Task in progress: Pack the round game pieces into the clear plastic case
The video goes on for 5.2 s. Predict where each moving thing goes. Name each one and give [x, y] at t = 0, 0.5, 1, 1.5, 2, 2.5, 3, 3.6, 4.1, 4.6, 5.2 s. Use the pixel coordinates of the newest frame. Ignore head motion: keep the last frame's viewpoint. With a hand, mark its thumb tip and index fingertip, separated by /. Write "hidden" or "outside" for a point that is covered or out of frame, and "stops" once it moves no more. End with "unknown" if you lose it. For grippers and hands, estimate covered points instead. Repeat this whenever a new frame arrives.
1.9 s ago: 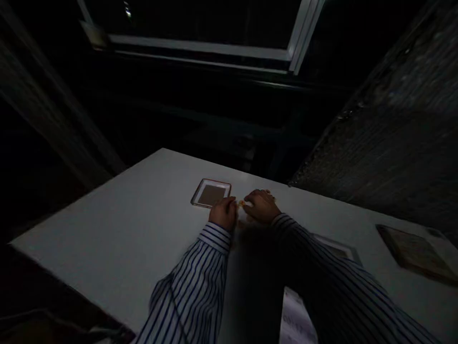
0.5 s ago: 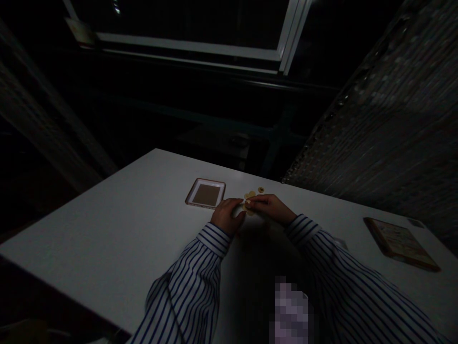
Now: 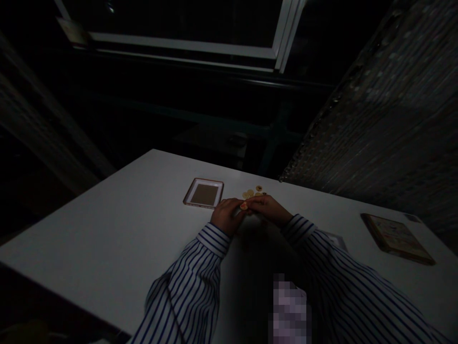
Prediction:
round wooden game piece with dark marking: hidden hidden hidden hidden [243, 206] [243, 204] [243, 202] [243, 204] [244, 204] [256, 211] [281, 225]
left hand: [245, 210]/[246, 203] [242, 212]/[242, 208] [240, 213]/[238, 213] [238, 211]/[236, 212] [238, 213]/[235, 211] [236, 210]/[236, 202] [243, 209]/[240, 200] [244, 208]/[243, 201] [245, 207]/[243, 200] [257, 216]/[256, 207] [281, 229]/[281, 221]
right hand: [246, 205]/[242, 207] [254, 199]/[252, 200] [252, 207]/[249, 204] [245, 206]/[243, 203] [243, 207]/[241, 204] [242, 205]/[242, 203] [246, 200]/[244, 201] [247, 200]/[246, 201] [261, 194]/[259, 197] [286, 198]/[280, 198] [309, 216]/[301, 215]

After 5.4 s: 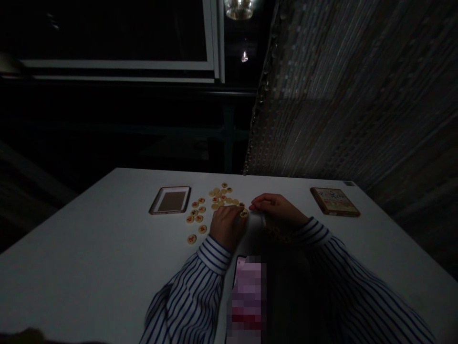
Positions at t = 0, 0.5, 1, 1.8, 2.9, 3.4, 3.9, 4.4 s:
round wooden game piece with dark marking: [244, 214] [257, 216] stops
left hand: [245, 218]/[245, 210] [258, 218]/[257, 211] [258, 224]/[258, 213] [260, 220]/[257, 220] [256, 219]/[255, 219] stops
right hand: [256, 205]/[253, 204] [262, 216]/[260, 212] [265, 216]/[261, 214] [266, 223]/[259, 220] [263, 221]/[258, 219] [265, 221]/[258, 218] [265, 220]/[260, 216] [261, 224]/[257, 218]

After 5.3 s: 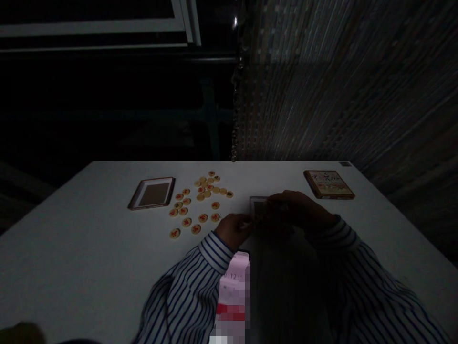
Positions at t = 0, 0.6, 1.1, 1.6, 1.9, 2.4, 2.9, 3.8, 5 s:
left hand: [252, 226]/[251, 220] [253, 230]/[253, 221] [253, 230]/[251, 222] [253, 230]/[251, 222] [253, 230]/[252, 221] [253, 230]/[252, 222] [252, 230]/[253, 222] [249, 223]/[249, 216] [217, 211]/[217, 205]
right hand: [274, 208]/[268, 202] [277, 213]/[272, 208] [276, 217]/[273, 216] [276, 219]/[275, 215] [276, 219]/[274, 215] [276, 220]/[275, 218] [272, 220]/[271, 217] [276, 203]/[268, 198] [275, 196]/[266, 190]

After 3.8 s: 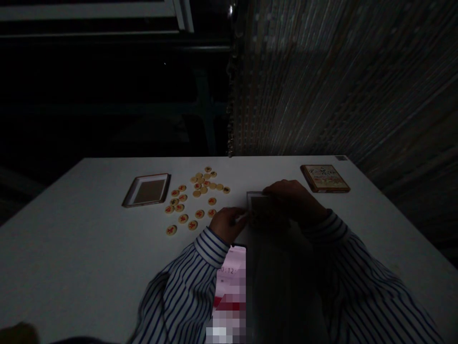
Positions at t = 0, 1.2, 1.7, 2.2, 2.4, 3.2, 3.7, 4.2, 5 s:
round wooden game piece with dark marking: [175, 202] [175, 202] hidden hidden hidden hidden hidden [172, 203] [166, 199]
left hand: [245, 218]/[245, 211] [213, 207]/[213, 201] [169, 207]/[168, 202] [164, 199]/[164, 194] [165, 203]/[165, 198] [165, 206]/[171, 201] [166, 206]/[172, 201] [165, 205]/[170, 201] [162, 200]/[164, 196]
right hand: [272, 197]/[265, 192] [271, 191]/[263, 185] [246, 193]/[240, 190] [227, 182]/[223, 181] [219, 182]/[217, 180] [177, 200]/[178, 198] [173, 202]/[177, 200] [175, 201]/[178, 200] [166, 201]/[170, 197]

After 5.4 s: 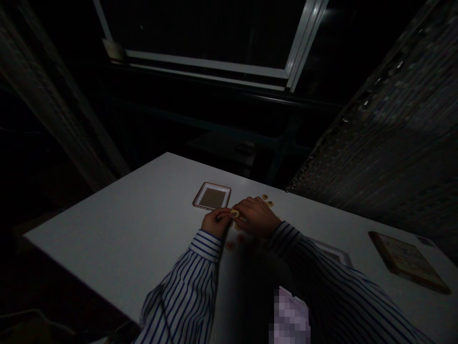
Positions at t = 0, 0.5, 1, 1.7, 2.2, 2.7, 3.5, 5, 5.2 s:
round wooden game piece with dark marking: [235, 214] [240, 214] [259, 220] [299, 235] [322, 242] [334, 244] [342, 236] stops
left hand: [233, 214]/[231, 212] [238, 213]/[236, 210] [258, 221]/[255, 214] [297, 234]/[293, 228] [322, 243]/[317, 237] [334, 244]/[329, 238] [344, 244]/[339, 234] [342, 250]/[342, 237] [341, 246]/[340, 237]
right hand: [235, 218]/[234, 212] [252, 215]/[245, 208] [274, 222]/[265, 214] [317, 241]/[305, 230] [333, 248]/[321, 235] [345, 249]/[335, 240] [353, 245]/[347, 237] stops

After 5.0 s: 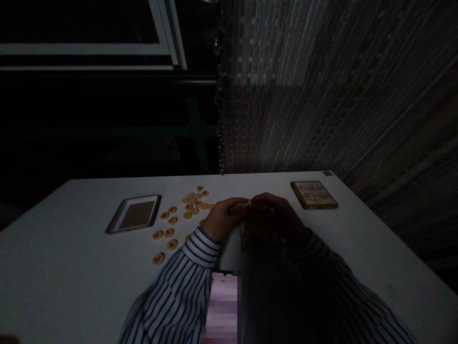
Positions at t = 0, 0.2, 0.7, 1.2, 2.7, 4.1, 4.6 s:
left hand: [249, 215]/[251, 203] [248, 212]/[250, 203] [246, 208]/[246, 202] [248, 208]/[249, 203] [239, 221]/[240, 215] stops
right hand: [254, 207]/[251, 204] [254, 207]/[251, 203] [254, 211]/[249, 198] [255, 214]/[248, 204] [275, 230]/[273, 229] [276, 232]/[272, 229] [276, 228]/[273, 226]

